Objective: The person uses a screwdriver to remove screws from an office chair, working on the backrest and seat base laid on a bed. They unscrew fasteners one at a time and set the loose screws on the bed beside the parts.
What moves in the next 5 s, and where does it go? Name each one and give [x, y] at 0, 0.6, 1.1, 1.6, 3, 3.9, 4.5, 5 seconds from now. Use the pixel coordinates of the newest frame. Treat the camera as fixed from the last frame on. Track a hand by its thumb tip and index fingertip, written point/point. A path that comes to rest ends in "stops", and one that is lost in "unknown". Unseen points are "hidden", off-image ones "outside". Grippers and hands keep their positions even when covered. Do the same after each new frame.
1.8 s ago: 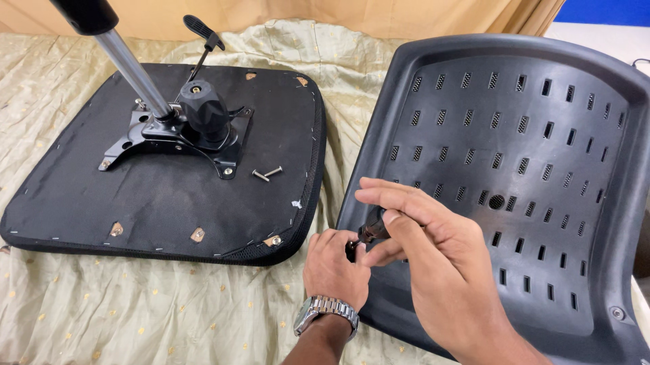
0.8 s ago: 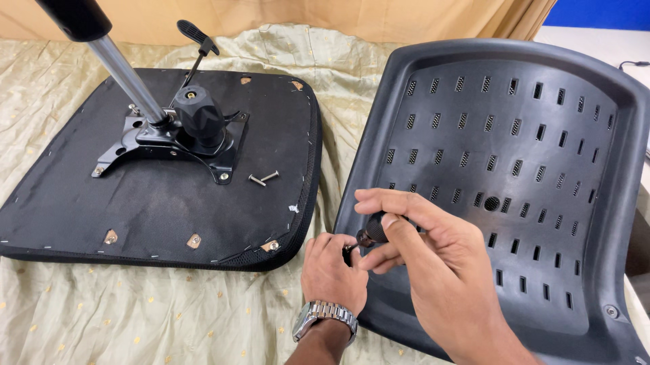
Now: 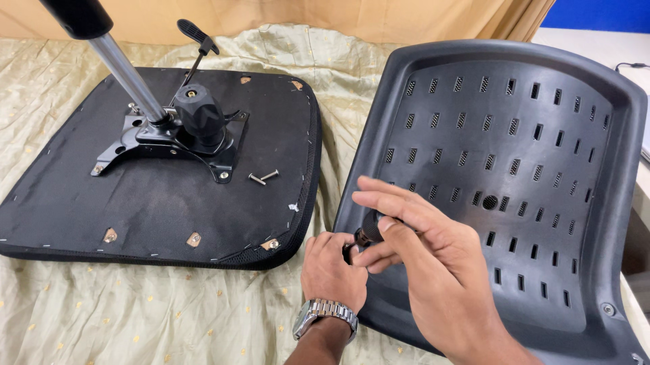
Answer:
black-handled screwdriver: [372, 227] [380, 230] [374, 226] [376, 216] [377, 251] [363, 253] [362, 249] [365, 236]
left hand: [354, 249]/[351, 244] [353, 250]/[347, 237] [353, 250]/[346, 238] [354, 251]/[345, 238] [359, 254]/[338, 242] [348, 258]/[337, 239] [356, 254]/[349, 245] [357, 250]/[345, 248]
right hand: [391, 221]/[359, 204] [386, 222]/[377, 204] [377, 221]/[369, 202] [388, 203]/[373, 185] [361, 253]/[384, 242] [356, 261]/[375, 242] [357, 264]/[358, 224] [374, 248]/[361, 215]

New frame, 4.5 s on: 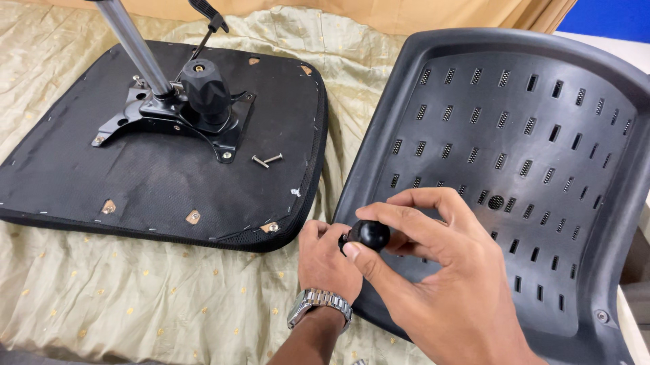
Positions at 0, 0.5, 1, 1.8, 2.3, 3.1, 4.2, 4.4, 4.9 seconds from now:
black-handled screwdriver: [368, 235] [371, 222] [385, 220] [386, 216] [377, 214] [391, 212] stops
left hand: [355, 244]/[349, 235] [357, 240]/[345, 237] [352, 243]/[355, 233] [351, 238]/[349, 232] [352, 237]/[343, 233] [356, 239]/[341, 237] [348, 243]/[340, 225] stops
right hand: [361, 250]/[365, 210] [379, 236]/[369, 202] [395, 230]/[392, 195] [396, 223]/[402, 185] [386, 218]/[387, 188] [395, 216]/[399, 182] [403, 212]/[407, 185] stops

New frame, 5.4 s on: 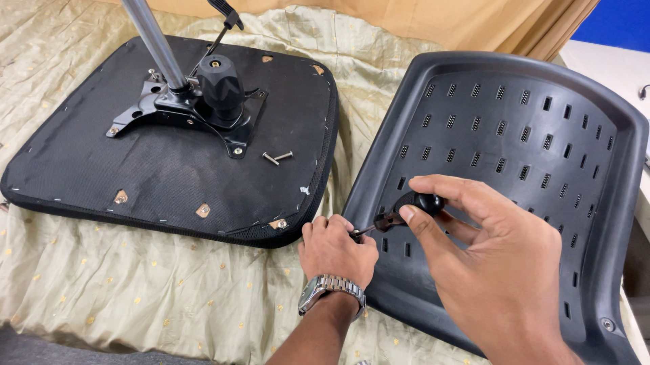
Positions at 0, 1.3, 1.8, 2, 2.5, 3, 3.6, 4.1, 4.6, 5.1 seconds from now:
black-handled screwdriver: [403, 209] [397, 209] [397, 202] [400, 206] [400, 206] [387, 211] [379, 217] [408, 206] stops
left hand: [362, 239]/[348, 230] [361, 242]/[347, 230] [360, 239]/[350, 231] [361, 240]/[352, 232] [359, 239]/[352, 230] [360, 239]/[351, 232] [360, 234]/[356, 222] [364, 238]/[358, 216] [360, 239]/[352, 232] [360, 236]/[348, 231]
right hand: [410, 213]/[415, 184] [412, 221]/[408, 188] [393, 209]/[406, 180] [395, 205]/[419, 194] [412, 198]/[409, 180] [395, 215]/[395, 192] [379, 221]/[372, 205] [429, 186]/[419, 180] stops

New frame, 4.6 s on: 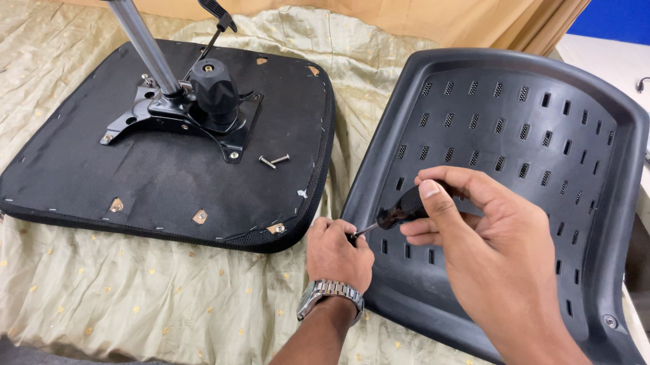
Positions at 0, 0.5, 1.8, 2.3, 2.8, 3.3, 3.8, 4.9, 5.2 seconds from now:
black-handled screwdriver: [407, 207] [407, 206] [418, 198] [416, 196] [417, 196] [420, 195] stops
left hand: [361, 240]/[353, 233] [360, 237]/[348, 233] [354, 242]/[347, 231] [353, 242]/[351, 230] [355, 234]/[341, 238] [357, 241]/[338, 231] [357, 238]/[340, 234] [354, 226]/[342, 244] [352, 227]/[339, 229]
right hand: [428, 187]/[421, 181] [429, 187]/[421, 182] [448, 169]/[438, 167] [449, 165]/[436, 166] [448, 166]/[439, 164] [450, 165]/[441, 164] stops

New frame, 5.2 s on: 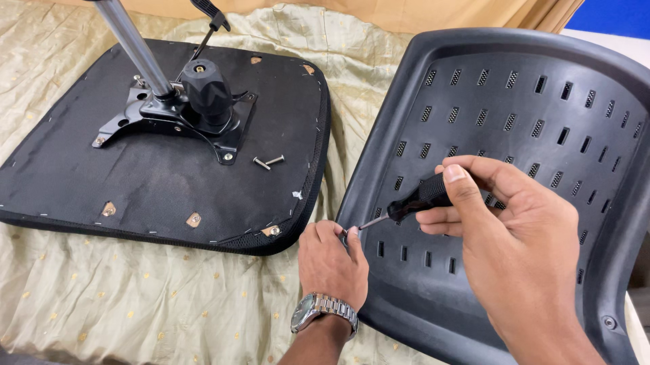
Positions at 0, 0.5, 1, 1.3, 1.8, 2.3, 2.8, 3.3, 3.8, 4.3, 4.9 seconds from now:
black-handled screwdriver: [420, 198] [426, 197] [427, 196] [428, 196] [429, 198] [431, 199] [407, 207] [401, 207] [391, 209] [392, 209] [404, 202]
left hand: [353, 230]/[339, 232] [344, 238]/[343, 226] [349, 244]/[345, 236] [348, 242]/[346, 237] [355, 243]/[348, 235] stops
right hand: [453, 168]/[443, 167] [458, 169]/[447, 165] [459, 165]/[449, 164] [459, 167]/[450, 165] [462, 167]/[451, 166] [464, 171]/[454, 168] [429, 186]/[421, 179] [421, 190]/[414, 183] [398, 201]/[407, 189] [402, 199]/[411, 184] [420, 183]/[427, 178]

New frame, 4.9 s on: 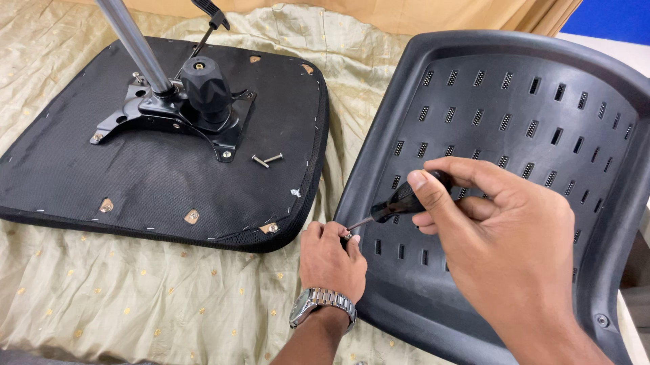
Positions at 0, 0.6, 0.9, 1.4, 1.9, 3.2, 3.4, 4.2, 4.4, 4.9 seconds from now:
black-handled screwdriver: [403, 200] [410, 196] [412, 199] [414, 199] [411, 202] [410, 202] [408, 203] [400, 208] [398, 210] [389, 210]
left hand: [355, 240]/[345, 235] [362, 236]/[346, 238] [360, 237]/[346, 236] [357, 238]/[348, 225] [352, 239]/[344, 212] [358, 239]/[336, 210] [355, 238]/[337, 218] [349, 242]/[340, 212] [351, 243]/[340, 213] [351, 240]/[338, 218]
right hand: [419, 180]/[426, 176] [434, 172]/[440, 168] [435, 172]/[439, 170] [440, 173]/[444, 170] [433, 178]/[440, 174] [431, 176]/[438, 175] [431, 176]/[436, 174] [416, 187]/[422, 183] [414, 191]/[421, 186] [402, 208]/[412, 186]

